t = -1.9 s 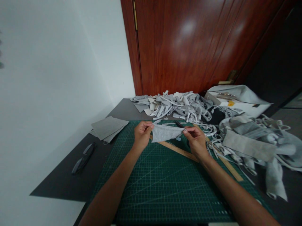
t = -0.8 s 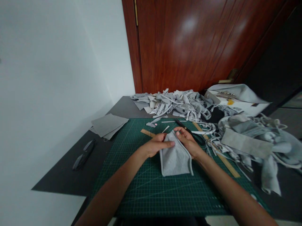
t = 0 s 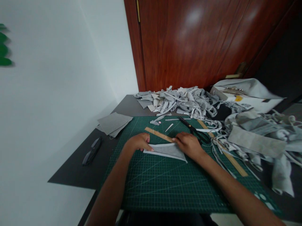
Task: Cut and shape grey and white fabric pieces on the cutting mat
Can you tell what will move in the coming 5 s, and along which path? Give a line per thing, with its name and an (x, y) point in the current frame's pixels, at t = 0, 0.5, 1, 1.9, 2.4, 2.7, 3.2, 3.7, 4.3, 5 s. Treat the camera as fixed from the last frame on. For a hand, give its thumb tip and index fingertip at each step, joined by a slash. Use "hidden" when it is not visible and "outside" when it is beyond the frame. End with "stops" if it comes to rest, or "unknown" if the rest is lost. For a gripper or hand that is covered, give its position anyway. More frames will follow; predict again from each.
grey fabric piece: (165, 151) (174, 153) (173, 161) (163, 165) (163, 157) (168, 160) (169, 165) (165, 157) (162, 152) (164, 154)
wooden ruler: (166, 138) (166, 138) (177, 150) (152, 173) (158, 176) (157, 184) (167, 178) (166, 175) (166, 167) (169, 165)
left hand: (152, 151)/(149, 143) (173, 154)/(172, 148) (170, 171)/(172, 163) (175, 179)/(165, 175) (174, 177)/(167, 160) (170, 175)/(168, 166) (169, 173)/(167, 163) (164, 169)/(162, 159) (178, 182)/(172, 161) (181, 186)/(169, 157)
right hand: (174, 140)/(176, 143) (176, 142)/(176, 141) (179, 149)/(181, 148) (173, 159)/(172, 163) (170, 156)/(166, 156) (170, 154)/(170, 155) (168, 159)/(167, 158) (168, 153)/(167, 151) (170, 157)/(166, 159) (169, 154)/(166, 157)

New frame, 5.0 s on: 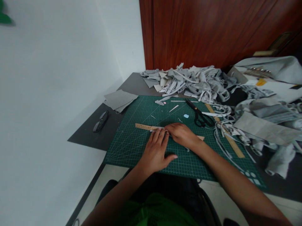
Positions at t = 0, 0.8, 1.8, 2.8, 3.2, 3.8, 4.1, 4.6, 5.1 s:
wooden ruler: (168, 132) (165, 133) (166, 135) (166, 139) (161, 138) (162, 137) (162, 137) (160, 135) (157, 133)
left hand: (176, 156)/(169, 133) (175, 152)/(167, 137) (171, 148)/(162, 140) (175, 152)/(168, 138) (167, 144)/(161, 138) (164, 139)/(162, 140) (166, 141)/(163, 140) (166, 137)/(164, 138) (164, 134)/(163, 135)
right hand: (169, 131)/(166, 133) (167, 134)/(167, 134) (173, 137)/(173, 135) (173, 130)/(168, 133) (177, 132)/(179, 132) (178, 137)/(182, 137) (176, 134)/(181, 136) (181, 147)/(183, 139) (177, 140)/(178, 133)

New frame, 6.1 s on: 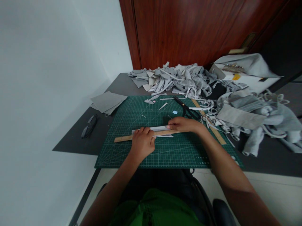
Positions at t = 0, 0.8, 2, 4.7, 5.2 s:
left hand: (153, 137)/(153, 136) (163, 142)/(160, 134) (167, 151)/(164, 138) (167, 148)/(163, 136) (167, 148)/(163, 137)
right hand: (168, 129)/(171, 132) (160, 128)/(155, 130) (163, 124)/(160, 126) unknown

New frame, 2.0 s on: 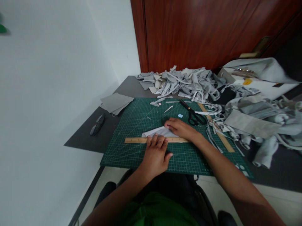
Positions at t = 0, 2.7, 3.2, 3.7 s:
wooden ruler: (216, 127) (216, 127) (213, 128) (238, 120)
left hand: (172, 154)/(168, 140) (172, 151)/(168, 139) (171, 151)/(167, 139) (167, 147)/(167, 141)

